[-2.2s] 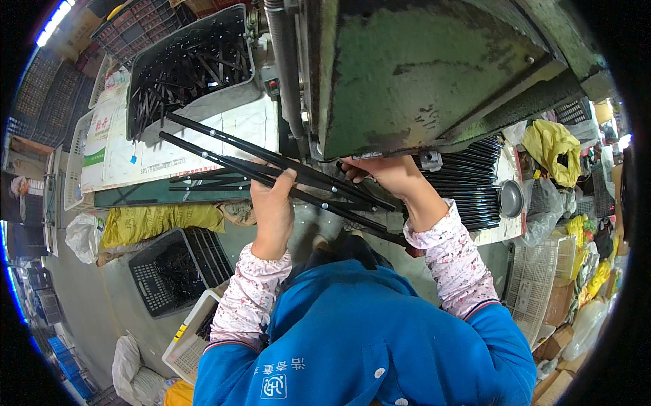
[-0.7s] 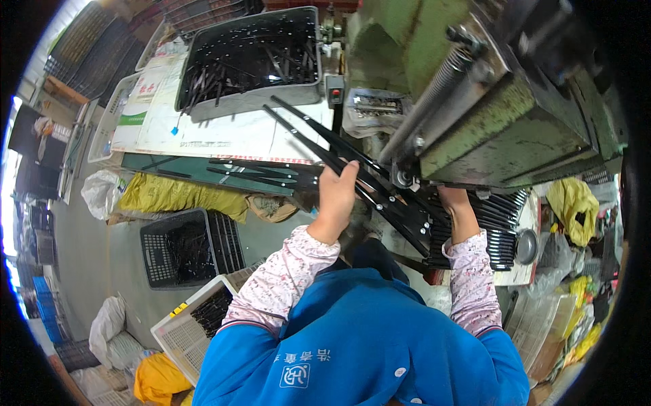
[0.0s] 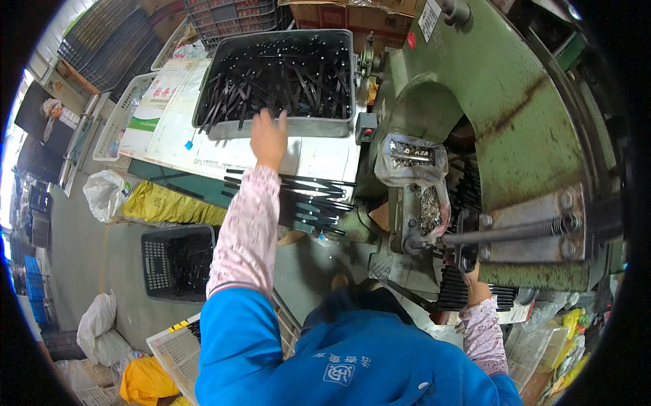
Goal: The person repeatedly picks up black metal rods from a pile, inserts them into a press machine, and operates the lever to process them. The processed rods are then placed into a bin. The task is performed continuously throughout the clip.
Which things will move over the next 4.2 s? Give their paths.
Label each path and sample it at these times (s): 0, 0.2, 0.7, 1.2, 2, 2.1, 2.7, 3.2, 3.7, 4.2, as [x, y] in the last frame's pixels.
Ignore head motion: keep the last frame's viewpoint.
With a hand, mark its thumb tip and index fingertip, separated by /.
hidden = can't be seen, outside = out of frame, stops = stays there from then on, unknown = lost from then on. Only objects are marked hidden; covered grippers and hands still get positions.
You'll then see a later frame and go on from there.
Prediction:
black riveted folding linkage: hidden hidden [291, 102] [276, 118] [357, 250] [374, 262] [405, 247] [393, 266] [398, 275] [398, 273]
black metal rod: hidden hidden hidden hidden hidden hidden hidden hidden [471, 251] [433, 255]
left hand: [286, 122]/[265, 119] [293, 101]/[274, 85] [299, 109]/[293, 103] [258, 116]/[236, 112] [304, 220]/[344, 211] [354, 224]/[362, 216] [391, 212]/[388, 207] [372, 214]/[367, 215] [376, 243]/[371, 238] [365, 229]/[362, 234]
right hand: [451, 248]/[449, 247] [454, 267]/[453, 267] [437, 257]/[437, 259] [438, 273]/[440, 273] [373, 310]/[373, 304] [389, 318]/[388, 312] [434, 274]/[436, 268] [417, 250]/[415, 238] [433, 239]/[436, 228] [426, 263]/[435, 250]

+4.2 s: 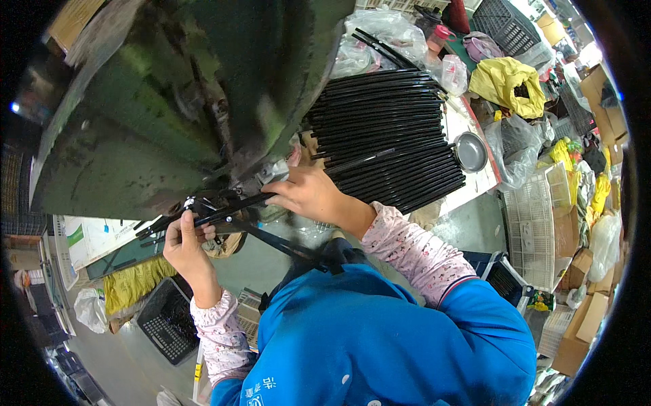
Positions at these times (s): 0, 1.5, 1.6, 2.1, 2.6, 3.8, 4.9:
black riveted folding linkage: [254, 230] [260, 201] [255, 208] [218, 225] [205, 216] [202, 214] [198, 221]
black metal rod: [275, 193] [278, 192] [252, 205] [210, 225] hidden hidden hidden
left hand: [185, 214]/[194, 217] [287, 208]/[295, 208] [264, 217]/[267, 223] [203, 227]/[210, 226] [187, 218]/[197, 211] [221, 210]/[224, 200] [213, 202]/[212, 198]
right hand: [272, 206]/[267, 189] [295, 187]/[290, 182] [303, 167]/[305, 159] [293, 160]/[290, 148] [285, 164]/[279, 153] [290, 162]/[291, 150] [244, 196]/[246, 182]

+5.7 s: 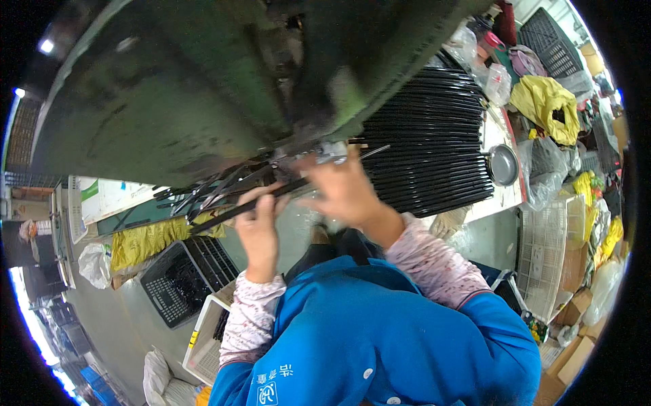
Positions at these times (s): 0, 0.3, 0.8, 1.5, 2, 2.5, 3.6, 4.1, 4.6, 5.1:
black riveted folding linkage: [224, 186] [224, 186] [223, 184] [237, 221] [237, 170] [239, 172] [234, 170] [235, 168] [241, 171] [198, 173]
black metal rod: [290, 188] [246, 189] [246, 182] [233, 235] hidden hidden hidden hidden hidden hidden
left hand: [269, 199]/[269, 190] [239, 192]/[238, 182] [255, 182]/[259, 200] [237, 223]/[245, 205] [214, 143]/[218, 137] [221, 146]/[224, 145] [245, 165]/[236, 151] [250, 161]/[241, 148] [249, 158]/[257, 160] [199, 164]/[210, 176]
right hand: [302, 205]/[298, 175] [317, 170]/[316, 152] [316, 158]/[306, 143] [327, 142]/[324, 131] [335, 144]/[333, 131] [315, 163]/[306, 151] [307, 174]/[307, 160] [305, 177]/[306, 165] [336, 132]/[337, 117] [344, 134]/[342, 123]

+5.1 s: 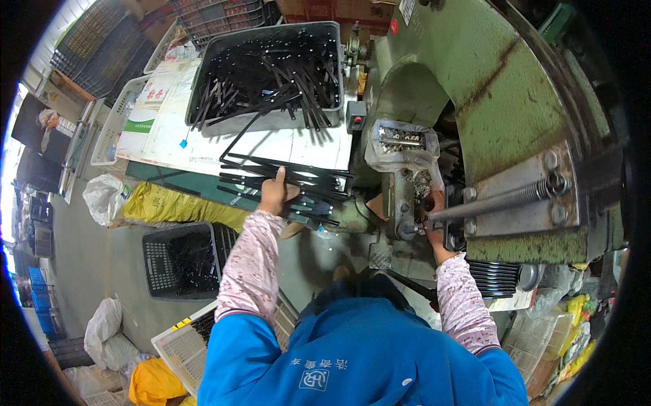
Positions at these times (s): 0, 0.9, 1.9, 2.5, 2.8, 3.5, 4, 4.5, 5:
black riveted folding linkage: [287, 180] [349, 188] stops
black riveted folding linkage: [277, 103] [342, 195] [405, 253] [417, 270] [413, 263] [401, 246] [400, 241] [407, 241] [357, 226]
black metal rod: hidden hidden hidden [452, 244] [433, 246] [445, 245] [450, 252] [448, 260] [360, 223]
left hand: [288, 170]/[292, 186] [342, 182]/[332, 182] [382, 217]/[377, 220] [408, 252]/[407, 239] [398, 241]/[397, 230] [401, 269]/[395, 269] [421, 261]/[422, 266] [427, 253]/[435, 253] [361, 228]/[365, 225]
right hand: [425, 204]/[427, 194] [431, 223]/[432, 211] [418, 230]/[422, 216] [419, 247]/[424, 236] [414, 251]/[427, 226] [424, 238]/[431, 229] [423, 238]/[430, 229] [429, 243]/[435, 235] [417, 207]/[418, 196]

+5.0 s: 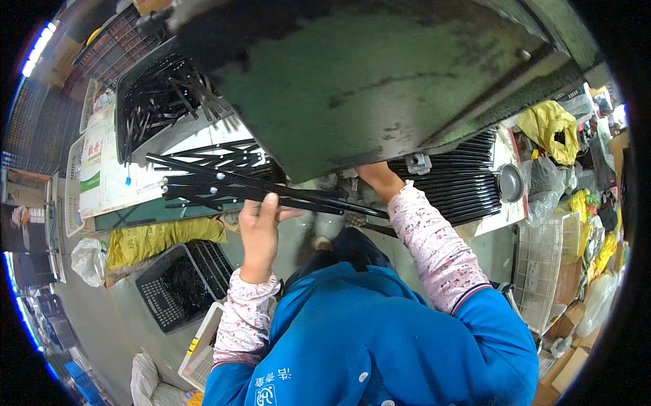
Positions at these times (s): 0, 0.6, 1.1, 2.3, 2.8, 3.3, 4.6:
black riveted folding linkage: [270, 193] [267, 187] [262, 187] [245, 178] [262, 187] [261, 182] [244, 190]
black metal rod: hidden hidden hidden hidden hidden [434, 165] [276, 183]
left hand: [273, 194]/[280, 190] [247, 185]/[257, 176] [250, 185]/[258, 185] [290, 172]/[285, 163] [283, 175]/[292, 175] [302, 199]/[306, 195] [254, 192]/[257, 187]
right hand: [350, 152]/[349, 141] [357, 159]/[347, 140] [347, 176]/[329, 162] [355, 166]/[354, 160] [321, 168]/[322, 168] [373, 183]/[373, 178] [346, 161]/[345, 143]

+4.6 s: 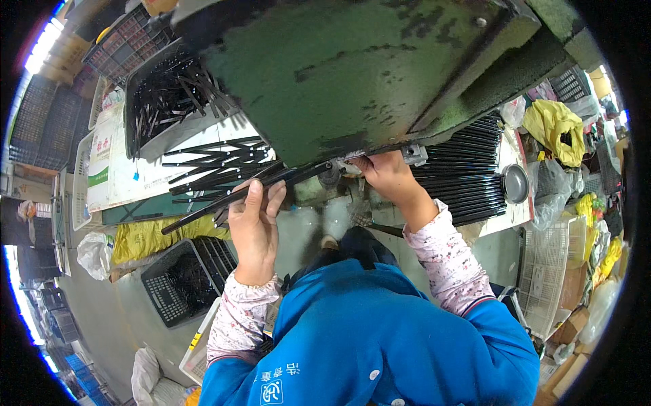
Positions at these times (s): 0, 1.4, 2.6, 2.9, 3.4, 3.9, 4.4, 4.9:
black riveted folding linkage: [249, 185] [275, 228] [279, 175] [270, 180] [282, 178] [294, 173] [226, 166] [231, 145]
black metal rod: [280, 179] [280, 230] hidden hidden hidden hidden hidden hidden
left hand: [258, 187]/[262, 182] [287, 208]/[293, 215] [274, 161]/[270, 151] [280, 176]/[269, 169] [285, 170]/[285, 165] [291, 159]/[301, 160] [220, 164]/[233, 172] [221, 113]/[226, 120]
right hand: [349, 159]/[348, 140] [360, 149]/[357, 136] [338, 176]/[333, 160] [340, 198]/[336, 175] [350, 178]/[349, 166] [360, 143]/[358, 127] unknown

